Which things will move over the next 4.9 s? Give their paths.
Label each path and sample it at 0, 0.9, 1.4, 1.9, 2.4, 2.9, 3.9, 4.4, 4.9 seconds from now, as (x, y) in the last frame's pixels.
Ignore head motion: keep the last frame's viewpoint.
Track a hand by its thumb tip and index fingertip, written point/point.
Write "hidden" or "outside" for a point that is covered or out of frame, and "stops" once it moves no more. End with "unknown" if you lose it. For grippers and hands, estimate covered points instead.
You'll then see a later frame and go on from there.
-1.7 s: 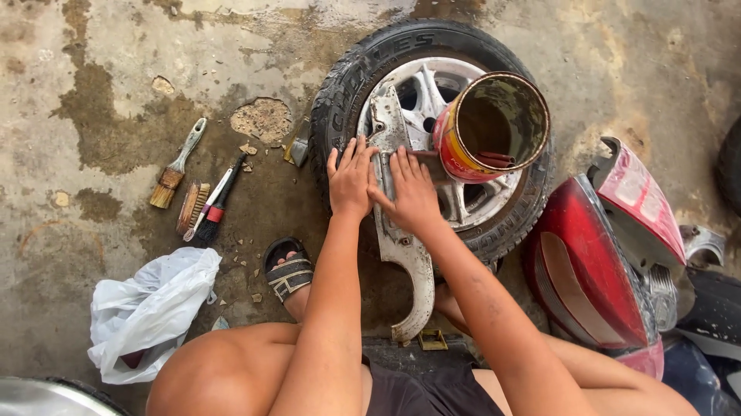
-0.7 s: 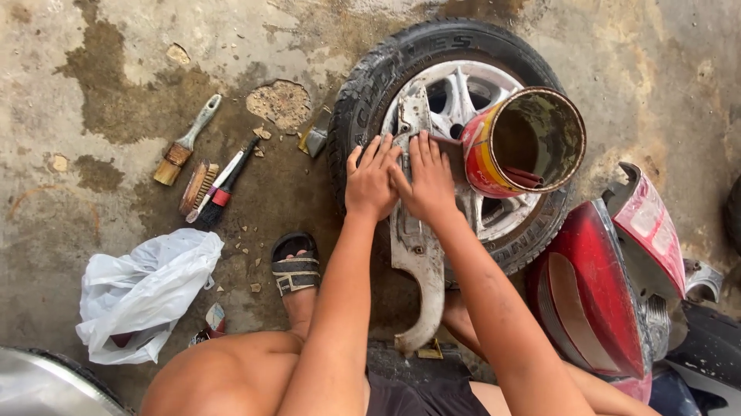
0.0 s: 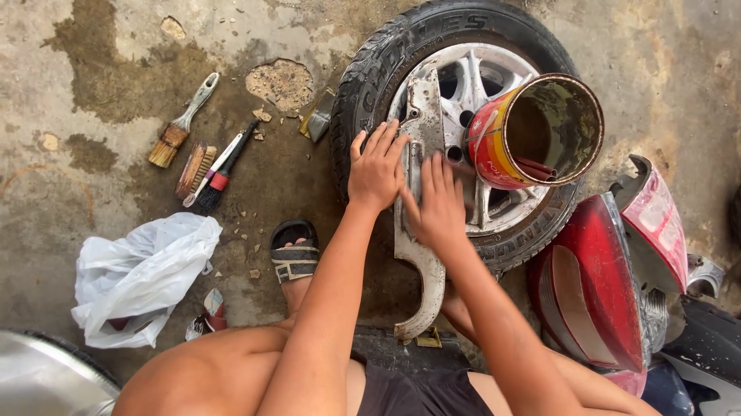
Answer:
dark reddish-brown sandpaper piece: (447, 180) (452, 149) (455, 231) (452, 164) (453, 207) (454, 203) (454, 250) (449, 148) (450, 152)
right hand: (400, 193)/(424, 162) (390, 181)/(422, 136) (399, 256)/(427, 216) (393, 194)/(422, 152) (397, 229)/(424, 190) (404, 221)/(425, 182) (409, 272)/(428, 232) (406, 164)/(421, 132) (398, 175)/(423, 136)

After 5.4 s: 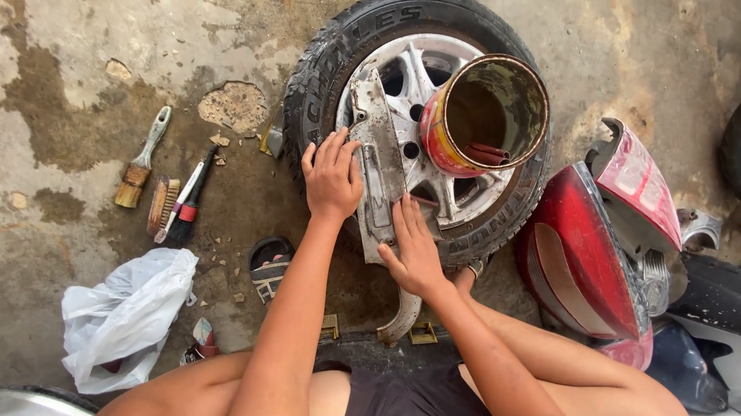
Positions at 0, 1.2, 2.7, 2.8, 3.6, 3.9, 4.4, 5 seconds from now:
dark reddish-brown sandpaper piece: (419, 216) (430, 271) (430, 269) (430, 269) (411, 182) (422, 250) (408, 180) (419, 237)
right hand: (378, 246)/(393, 203) (388, 300)/(403, 259) (387, 299)/(404, 258) (386, 298)/(404, 258) (360, 210)/(383, 169) (384, 277)/(399, 236) (361, 205)/(380, 165) (382, 266)/(392, 227)

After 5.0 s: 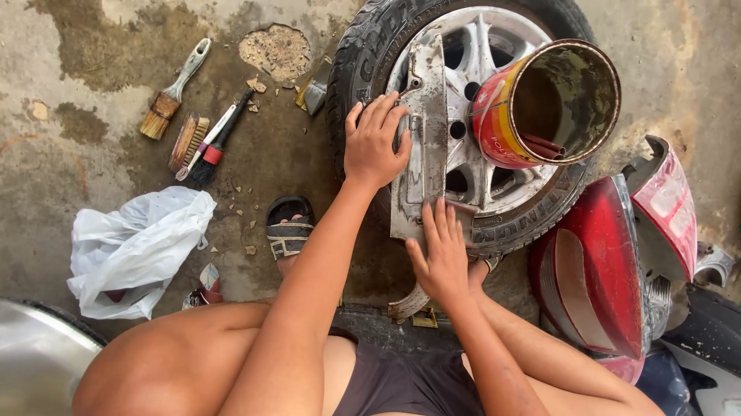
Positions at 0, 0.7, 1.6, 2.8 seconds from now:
dark reddish-brown sandpaper piece: (450, 221) (449, 235) (450, 197) (451, 199)
left hand: (406, 130)/(406, 113) (399, 124)/(408, 111) (397, 121)/(404, 102) (409, 128)/(400, 90)
right hand: (407, 244)/(424, 205) (404, 257)/(426, 219) (400, 215)/(424, 181) (402, 223)/(427, 182)

